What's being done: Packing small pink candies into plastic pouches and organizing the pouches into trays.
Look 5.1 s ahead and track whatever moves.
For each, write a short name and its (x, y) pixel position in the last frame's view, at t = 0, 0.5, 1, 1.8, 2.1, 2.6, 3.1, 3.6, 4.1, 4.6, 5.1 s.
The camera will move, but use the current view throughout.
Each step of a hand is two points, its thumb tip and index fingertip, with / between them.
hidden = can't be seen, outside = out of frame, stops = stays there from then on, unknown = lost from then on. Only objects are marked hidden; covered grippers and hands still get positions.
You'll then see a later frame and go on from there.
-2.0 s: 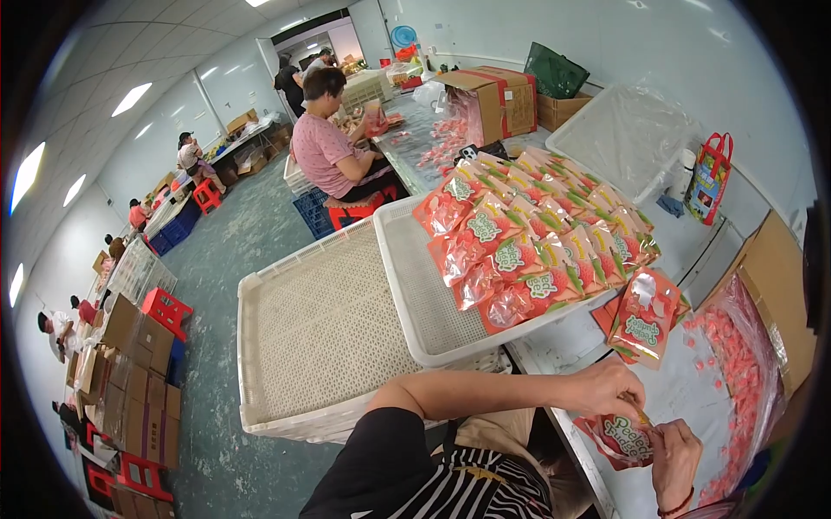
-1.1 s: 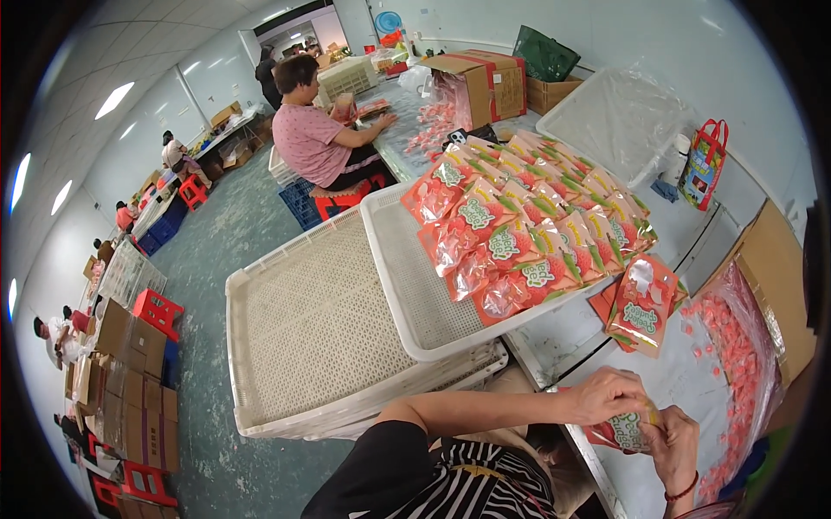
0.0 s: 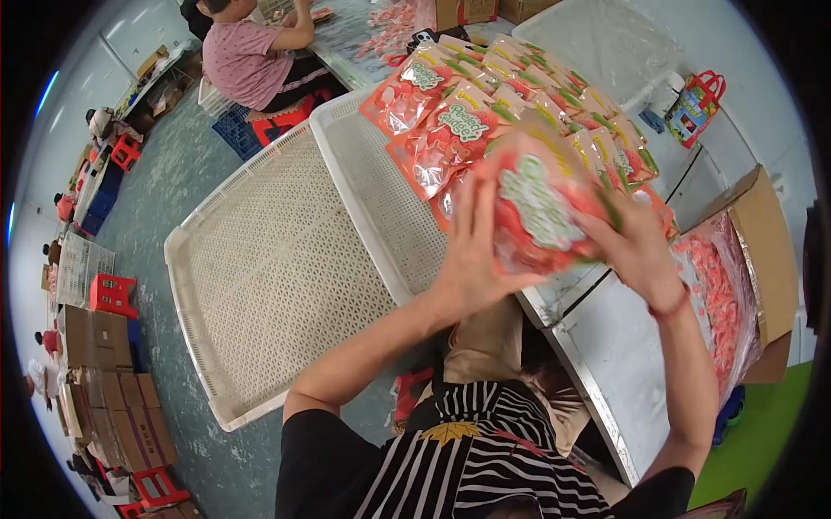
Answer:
pink Peeled Fudge pouch: (539, 205) (497, 188) (487, 187) (498, 187) stops
pink Peeled Fudge pouch: (653, 211) (653, 211) (653, 211) (643, 232) (636, 228) (657, 283) (650, 278) (639, 295) (636, 305) (648, 352) (644, 334)
left hand: (537, 283)/(484, 175) (492, 258)/(455, 182) (470, 249)/(456, 175) (611, 281)/(629, 260) (600, 257)/(608, 254) (622, 317)/(618, 307) (623, 311)/(634, 295) (628, 334)/(643, 311) (627, 355)/(645, 336) (610, 408)/(661, 374) (624, 349)/(655, 339)
right hand: (580, 217)/(580, 198) (525, 191)/(530, 188) (578, 282)/(588, 263) (584, 343)/(589, 332) (582, 339)/(586, 330) (642, 319)/(637, 319) (638, 338)/(636, 339) (642, 342)/(639, 348) (650, 346)/(643, 335) (661, 354)/(653, 331) (655, 353)/(648, 344)

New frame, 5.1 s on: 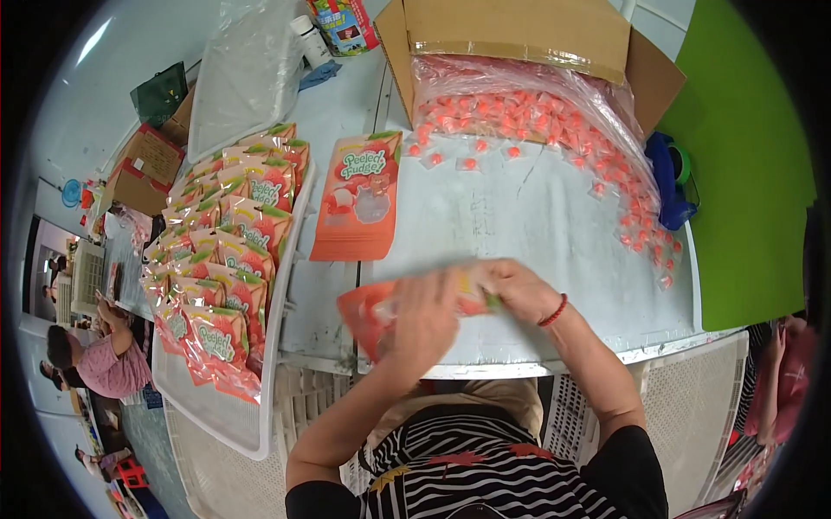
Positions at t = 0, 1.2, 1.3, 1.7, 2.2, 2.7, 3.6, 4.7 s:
pink Peeled Fudge pouch: (413, 309) (375, 318) (370, 321) (365, 328) (363, 326) (353, 344) (348, 348) (345, 345)
left hand: (444, 311)/(455, 275) (399, 318)/(364, 272) (395, 319)/(354, 273) (390, 327)/(342, 283) (387, 329)/(341, 285) (370, 345)/(328, 305) (368, 353)/(322, 314) (361, 347)/(318, 311)
right hand: (481, 276)/(467, 275) (506, 189)/(503, 169) (509, 189)/(508, 166) (427, 171)/(427, 156) (461, 201)/(464, 184) (553, 191)/(541, 183) (517, 197)/(509, 181) (495, 222)/(508, 203)

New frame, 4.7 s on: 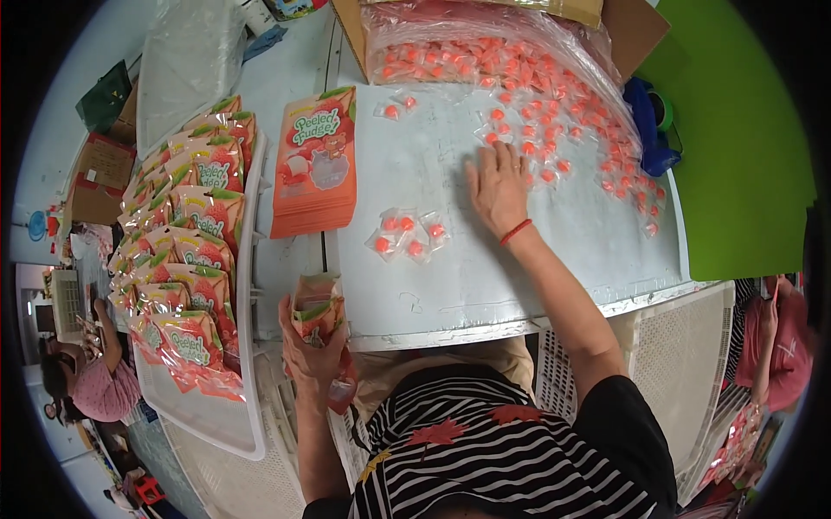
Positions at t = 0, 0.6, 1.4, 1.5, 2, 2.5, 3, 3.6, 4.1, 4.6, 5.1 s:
pink Peeled Fudge pouch: (318, 327) (319, 324) (322, 316) (322, 316) (321, 313) (316, 315) (316, 310) (309, 315) (309, 313) (310, 318) (333, 306)
bunch of wrapped pink candies: (406, 235) (387, 253) (397, 251) stops
bunch of wrapped pink candies: hidden hidden hidden hidden hidden hidden (483, 119) (483, 119) (453, 156) (421, 178) (428, 189)
left hand: (336, 325)/(284, 295) (337, 323)/(289, 292) (341, 319)/(291, 284) (341, 318)/(290, 283) (341, 315)/(290, 279) (339, 318)/(285, 283) (335, 312)/(284, 278) (333, 317)/(276, 285) (330, 312)/(278, 283) (332, 318)/(276, 288) (359, 303)/(312, 264)
right hand: (463, 173)/(475, 152) (371, 264)/(369, 228) (529, 132)/(521, 124) (517, 148)/(511, 139) (568, 182)/(560, 171) (488, 184)/(501, 156) (414, 213)/(411, 189) (526, 122)/(519, 108) (445, 148)/(446, 128) (403, 142)/(397, 130) (410, 220)/(409, 172)

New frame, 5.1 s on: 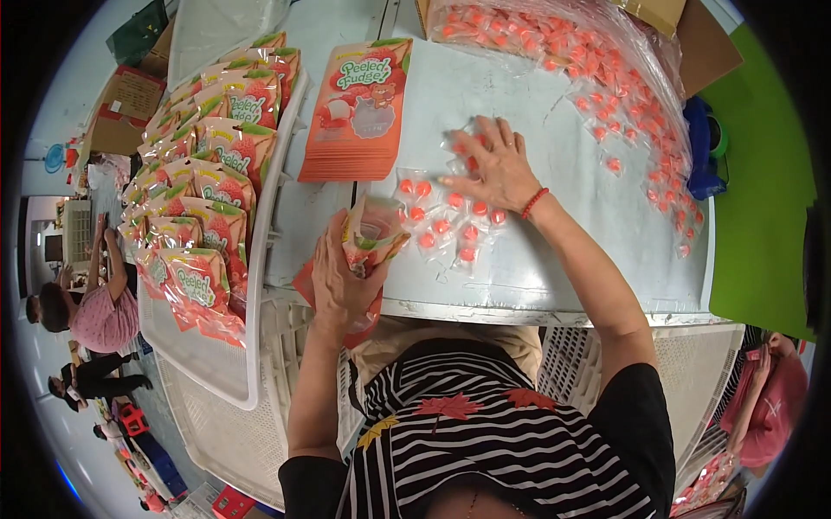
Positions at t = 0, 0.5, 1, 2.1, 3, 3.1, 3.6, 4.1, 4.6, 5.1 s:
pink Peeled Fudge pouch: (357, 259) (368, 243) (379, 241) (318, 218) (357, 237) (370, 231) (379, 222) (385, 221) (391, 224) (431, 191)
bunch of wrapped pink candies: (444, 218) (444, 218) (444, 218) (444, 218) (454, 135) (433, 120) (430, 153) (435, 146) (446, 167) hidden
bunch of wrapped pink candies: (475, 156) (467, 169) (426, 190) hidden hidden hidden hidden hidden hidden hidden
left hand: (384, 260)/(342, 211) (404, 240)/(358, 189) (425, 238)/(386, 177) (363, 221)/(299, 187) (405, 232)/(358, 183) (412, 230)/(363, 179) (425, 216)/(378, 166) (438, 216)/(394, 162) (441, 220)/(400, 165) (472, 183)/(416, 130)
right hand: (452, 184)/(460, 134) (451, 169)/(454, 154) (415, 167)/(425, 164) (438, 257)/(455, 200) (458, 98)/(454, 90) (439, 85)/(429, 82) (426, 138)/(428, 131) (434, 137)/(439, 140) (445, 172)/(443, 173) (440, 70)/(457, 87)

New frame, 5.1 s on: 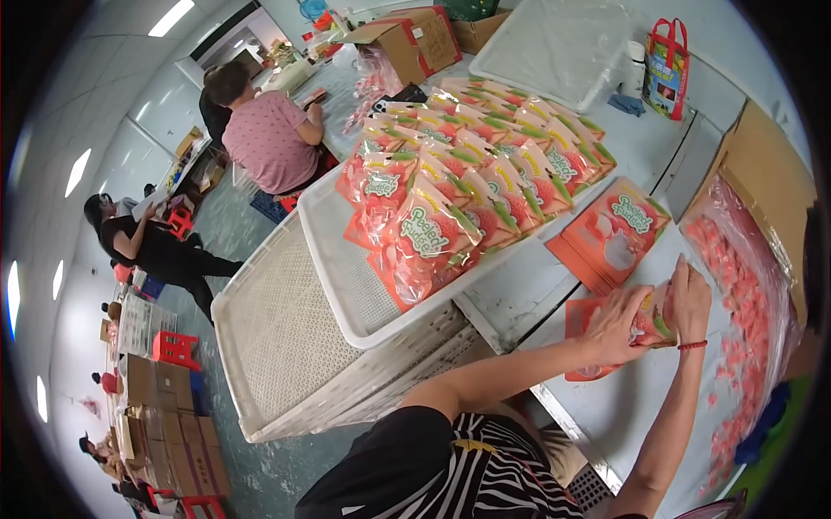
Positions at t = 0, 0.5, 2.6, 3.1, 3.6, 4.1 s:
pink Peeled Fudge pouch: (621, 327) (617, 321) (595, 307) (598, 309) (591, 357) (583, 352)
left hand: (643, 342)/(646, 284) (643, 337)/(644, 276) (608, 336)/(603, 271) (626, 323)/(600, 257) (627, 293)/(629, 300) (620, 318)/(619, 314)
right hand: (681, 259)/(678, 274) (672, 279)/(664, 289) (634, 294)/(634, 292) (617, 311)/(626, 300) (643, 335)/(652, 324) (622, 356)/(627, 359)

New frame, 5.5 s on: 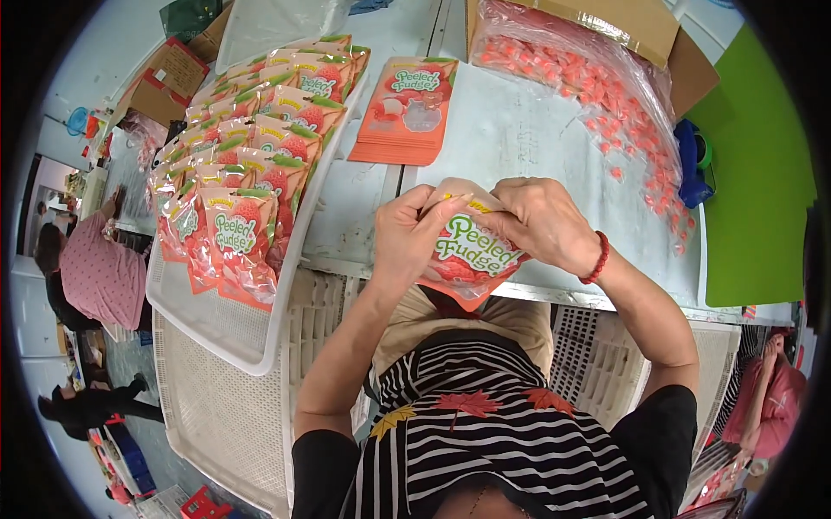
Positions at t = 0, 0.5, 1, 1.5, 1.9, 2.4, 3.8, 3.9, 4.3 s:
pink Peeled Fudge pouch: (469, 247) (438, 243) (302, 237) (185, 258) (207, 242) (208, 225) (200, 233) stops
left hand: (454, 200)/(454, 208) (440, 186)/(431, 199) (277, 181)/(283, 189) (187, 259)/(170, 254) (211, 239)/(191, 250) (205, 230)/(193, 244) (390, 149)/(391, 142) (400, 148)/(400, 135) (400, 155)/(401, 142)
right hand: (482, 223)/(502, 218) (485, 215)/(509, 207) (393, 218)/(386, 199) (202, 237)/(209, 229) (235, 255)/(210, 229) (293, 263)/(256, 253) (428, 266)/(424, 242) stops

